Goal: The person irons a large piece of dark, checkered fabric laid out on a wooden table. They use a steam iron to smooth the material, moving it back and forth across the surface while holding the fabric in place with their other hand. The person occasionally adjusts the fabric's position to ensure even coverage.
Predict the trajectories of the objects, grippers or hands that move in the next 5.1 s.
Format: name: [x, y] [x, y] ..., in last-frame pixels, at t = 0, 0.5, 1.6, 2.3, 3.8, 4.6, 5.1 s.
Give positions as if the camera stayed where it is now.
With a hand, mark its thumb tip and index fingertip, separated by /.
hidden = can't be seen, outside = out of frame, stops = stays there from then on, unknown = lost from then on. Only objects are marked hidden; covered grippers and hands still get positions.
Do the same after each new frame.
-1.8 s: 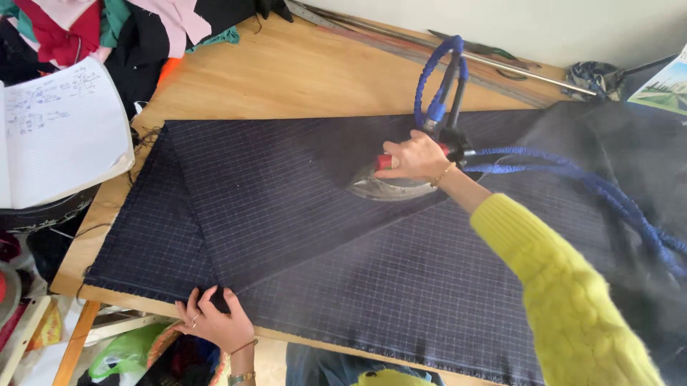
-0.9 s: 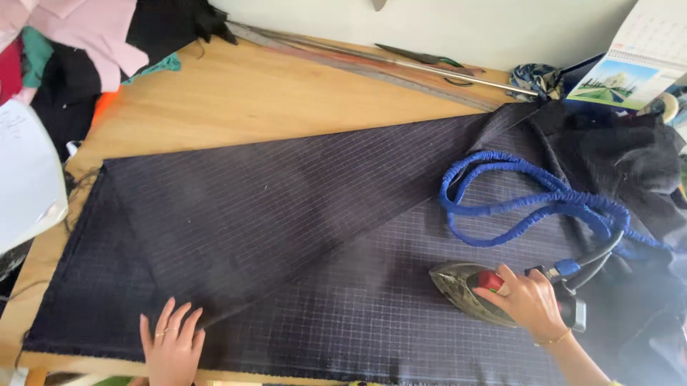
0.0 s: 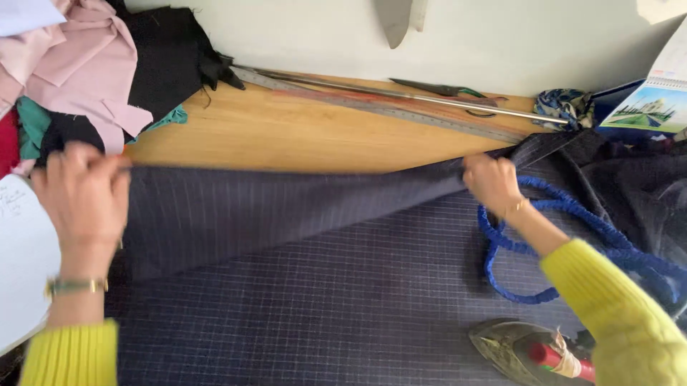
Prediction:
steam iron with red handle and blue hose: [531, 356] [531, 356] [531, 356] [531, 356] [538, 348] [518, 329] [495, 332]
dark checkered fabric: [349, 273] [335, 232] [346, 236] [351, 226] [357, 253] stops
left hand: [125, 172]/[125, 165] [105, 76]/[105, 67] [233, 135]/[221, 123] [294, 196]/[289, 171] outside/[281, 360] outside outside
right hand: [472, 172]/[472, 173] [447, 92]/[446, 89] [339, 133]/[343, 117] [376, 186]/[374, 166] [517, 343]/[502, 315] [520, 342]/[554, 340] [500, 358]/[525, 339]

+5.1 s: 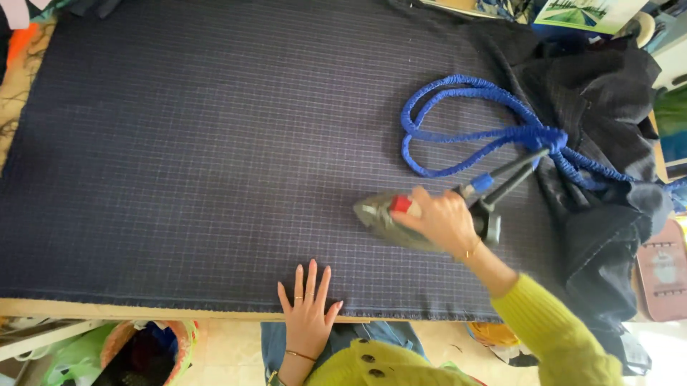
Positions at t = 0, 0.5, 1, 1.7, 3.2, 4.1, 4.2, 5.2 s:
steam iron with red handle and blue hose: [419, 223] [428, 287] [407, 283] [273, 296] [27, 233] [108, 190] [105, 176] [50, 114]
dark checkered fabric: [301, 155] [301, 155] [291, 158] [309, 157] [272, 131] stops
left hand: [342, 301]/[329, 269] [339, 299]/[326, 269] [342, 321]/[338, 322] [275, 330]/[275, 323] [220, 322]/[211, 313] [142, 257]/[115, 245] [143, 244]/[105, 232] [101, 176]/[56, 175]
right hand: [395, 216]/[420, 200] [401, 308]/[430, 286] [384, 285]/[409, 270] [258, 309]/[281, 281] outside [86, 196]/[106, 166] [81, 175]/[102, 151] [15, 123]/[38, 94]

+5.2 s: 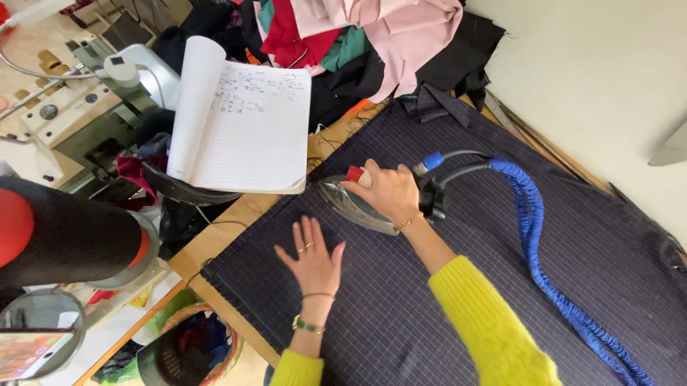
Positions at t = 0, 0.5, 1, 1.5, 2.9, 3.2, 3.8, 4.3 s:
steam iron with red handle and blue hose: [374, 200] [409, 311] [455, 269] [397, 165] [400, 211] [377, 185] [377, 187] [395, 243]
left hand: [344, 243]/[314, 220] [311, 265]/[282, 238] [258, 283]/[227, 260] [251, 280]/[223, 262] stops
right hand: [343, 187]/[372, 177] [378, 330]/[405, 300] [433, 258]/[459, 251] [370, 139]/[403, 128] [375, 187]/[408, 185] [350, 160]/[384, 158] [351, 161]/[384, 150] [364, 235]/[393, 224]

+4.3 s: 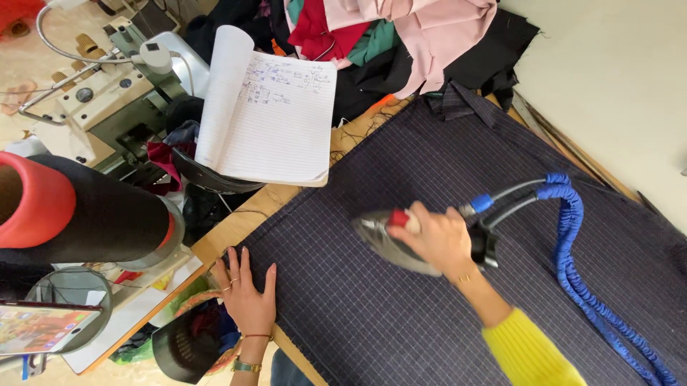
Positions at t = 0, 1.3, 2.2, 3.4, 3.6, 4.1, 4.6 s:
steam iron with red handle and blue hose: [416, 240] [367, 204] [374, 242] [378, 169] [376, 166] [380, 187] [394, 266]
left hand: [273, 267]/[245, 250] [273, 266]/[241, 252] [274, 270]/[241, 253] [276, 256]/[262, 227] stops
right hand: [386, 231]/[415, 221] [337, 186]/[368, 175] [345, 227]/[376, 219] [356, 140]/[390, 148] [355, 140]/[388, 148] [357, 161]/[394, 159] [382, 248]/[407, 241]

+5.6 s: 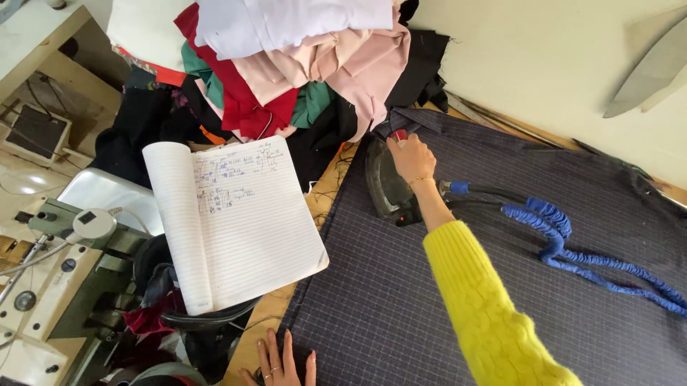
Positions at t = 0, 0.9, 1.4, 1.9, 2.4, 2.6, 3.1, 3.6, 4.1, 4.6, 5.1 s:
steam iron with red handle and blue hose: [397, 180] [394, 196] [387, 213] [387, 213] [389, 182] [388, 180] [389, 181] [385, 231] [381, 243] [380, 241] [381, 226]
right hand: [388, 139]/[406, 149] [380, 154]/[397, 168] [372, 174]/[392, 187] [375, 174]/[392, 188] [376, 144]/[398, 155] [377, 140]/[394, 156] [374, 142]/[397, 154] [366, 194]/[384, 202] [359, 210]/[380, 218] [360, 211]/[380, 218] [362, 190]/[384, 197]

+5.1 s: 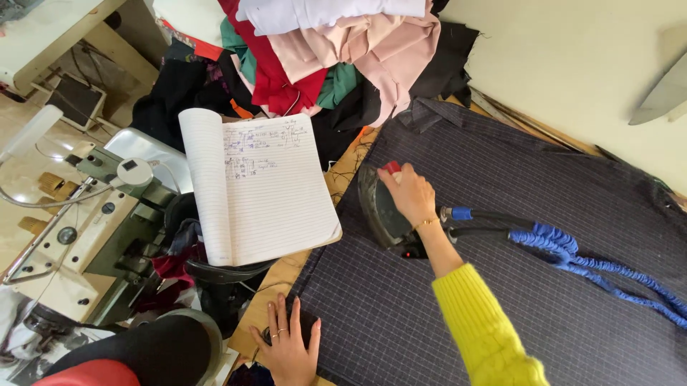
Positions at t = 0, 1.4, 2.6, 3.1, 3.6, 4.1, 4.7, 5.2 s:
steam iron with red handle and blue hose: [395, 209] [381, 241] [395, 314] [389, 297] [379, 266] [414, 349] [461, 296] [464, 202]
left hand: [318, 320]/[297, 299] [318, 321]/[297, 298] [319, 321]/[297, 299] [321, 321]/[298, 299] [320, 322]/[298, 300] [321, 321]/[294, 297] [399, 268]/[383, 238] [389, 230]/[373, 203]
right hand: [380, 172]/[400, 182] [358, 214]/[380, 218] [363, 309]/[382, 287] [362, 284]/[379, 275] [352, 247]/[374, 244] [385, 341]/[407, 325] [447, 267]/[462, 265] [460, 162]/[477, 173]

